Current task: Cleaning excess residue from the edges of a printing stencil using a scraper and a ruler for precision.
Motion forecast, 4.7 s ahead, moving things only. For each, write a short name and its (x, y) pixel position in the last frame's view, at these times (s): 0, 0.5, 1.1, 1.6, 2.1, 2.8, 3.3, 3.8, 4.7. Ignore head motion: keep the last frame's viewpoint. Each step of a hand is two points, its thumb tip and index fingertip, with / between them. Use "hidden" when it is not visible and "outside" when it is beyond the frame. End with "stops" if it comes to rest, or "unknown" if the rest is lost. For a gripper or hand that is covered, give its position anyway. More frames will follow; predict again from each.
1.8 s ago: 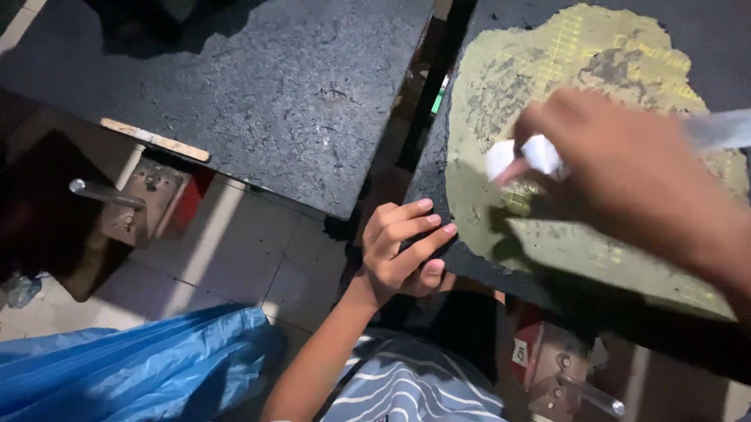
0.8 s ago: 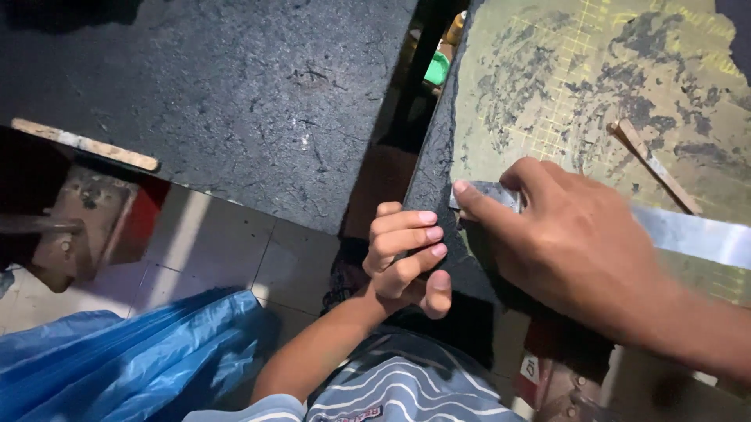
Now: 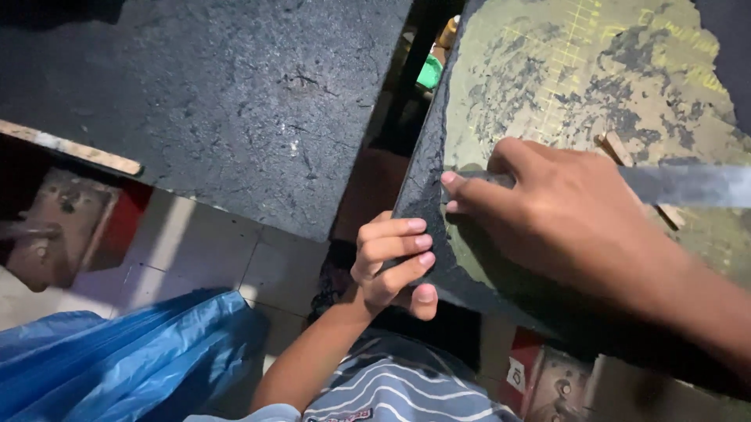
steel ruler: (640, 185) (630, 231) (633, 206) (696, 175) (665, 159) (723, 152) (637, 140) (645, 129) (623, 162)
left hand: (426, 288)/(428, 263) (427, 295)/(427, 261) (428, 285)/(428, 266) (428, 291)/(428, 262) (430, 289)/(427, 261) (431, 288)/(428, 263) (423, 275)/(424, 259) (432, 288)/(429, 261) (397, 304)/(430, 268)
right hand: (469, 212)/(453, 177) (463, 204)/(457, 189) (457, 200)/(467, 175) (486, 157)/(500, 140) (499, 176)/(452, 136) (482, 152)/(479, 125) (458, 152)/(456, 131) (469, 124)/(469, 109) (451, 121)/(457, 116)

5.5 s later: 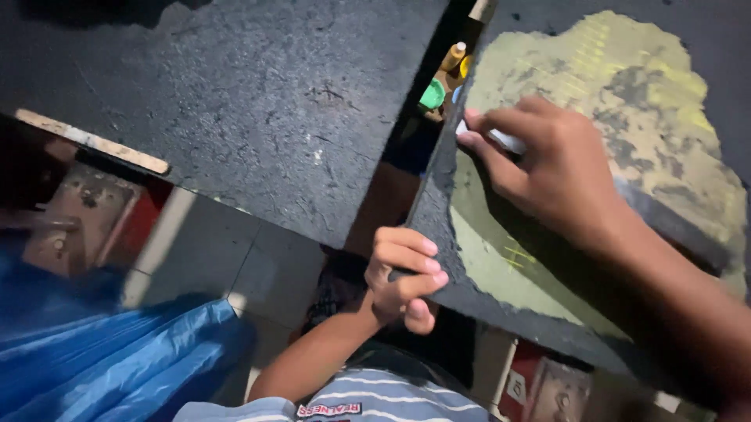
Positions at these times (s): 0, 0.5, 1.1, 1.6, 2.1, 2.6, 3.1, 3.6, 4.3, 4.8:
steel ruler: (610, 191) (711, 165) (634, 180) (693, 119) (634, 143) (644, 142) (631, 130) (626, 94) (714, 88) (687, 106)
left hand: (416, 307)/(439, 281) (423, 314)/(439, 284) (427, 303)/(439, 280) (427, 303)/(438, 281) (429, 296)/(436, 287) (438, 304)/(438, 294) (435, 278)/(435, 285) (436, 276)/(432, 285) (411, 165)/(470, 164) (435, 135)/(451, 125)
right hand: (464, 138)/(472, 132) (516, 145)/(494, 113) (487, 145)/(467, 115) (495, 122)/(488, 98) (478, 119)/(467, 101) (498, 93)/(498, 79) (481, 100)/(477, 88) (492, 51)/(485, 32) outside (580, 6)/(582, 3)

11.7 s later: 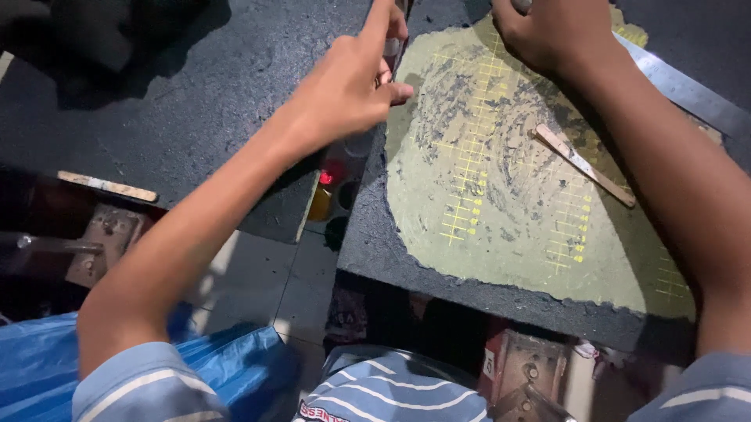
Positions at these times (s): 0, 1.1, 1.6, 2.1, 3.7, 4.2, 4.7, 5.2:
steel ruler: (628, 61) hidden hidden (625, 53) (631, 58) (632, 60) (622, 57) (620, 42)
left hand: (411, 89)/(402, 39) (396, 71)/(395, 9) (401, 71)/(398, 8) (401, 69)/(401, 1) outside unknown

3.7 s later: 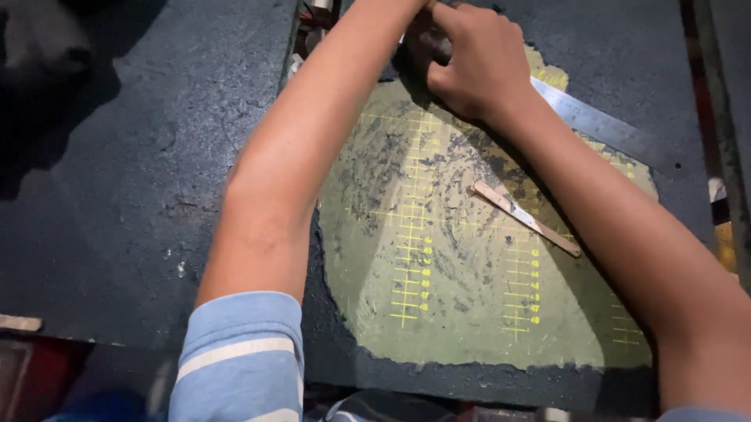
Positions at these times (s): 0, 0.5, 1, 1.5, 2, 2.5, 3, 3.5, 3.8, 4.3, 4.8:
steel ruler: (549, 100) (550, 103) (540, 100) (536, 88) (539, 68) (585, 86) (554, 270) (578, 218) (581, 245) (501, 165) (478, 144)
right hand: (431, 51)/(430, 42) (419, 47)/(418, 34) (403, 42)/(408, 34) (400, 54)/(394, 29) (406, 60)/(398, 31) (436, 83)/(446, 48) (421, 289)/(417, 249) (509, 221)/(509, 194) (514, 234)/(478, 190) (332, 177)/(315, 151) (347, 163)/(327, 153)

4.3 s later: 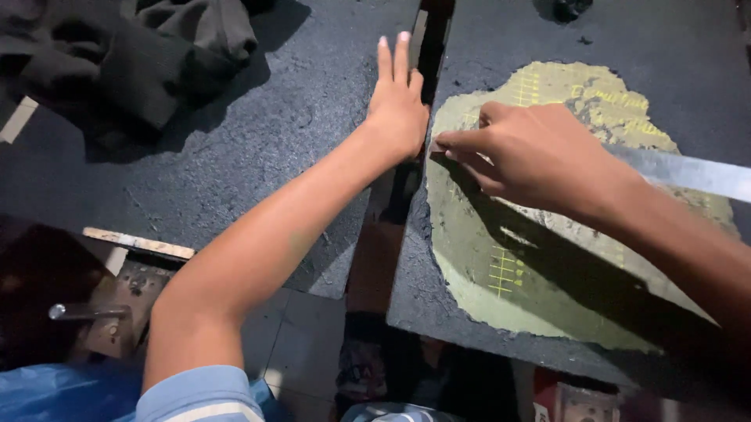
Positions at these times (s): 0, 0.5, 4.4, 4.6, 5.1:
steel ruler: (622, 163) (596, 145) (612, 205) (649, 194) (709, 190)
left hand: (414, 140)/(413, 111) (422, 145)/(425, 111) (426, 64)/(411, 54) (451, 102)/(404, 114) (427, 138)/(397, 146)
right hand: (454, 165)/(437, 144) (464, 156)/(443, 147) (438, 146)/(431, 131) (530, 111)/(520, 88) (637, 127)/(643, 96)

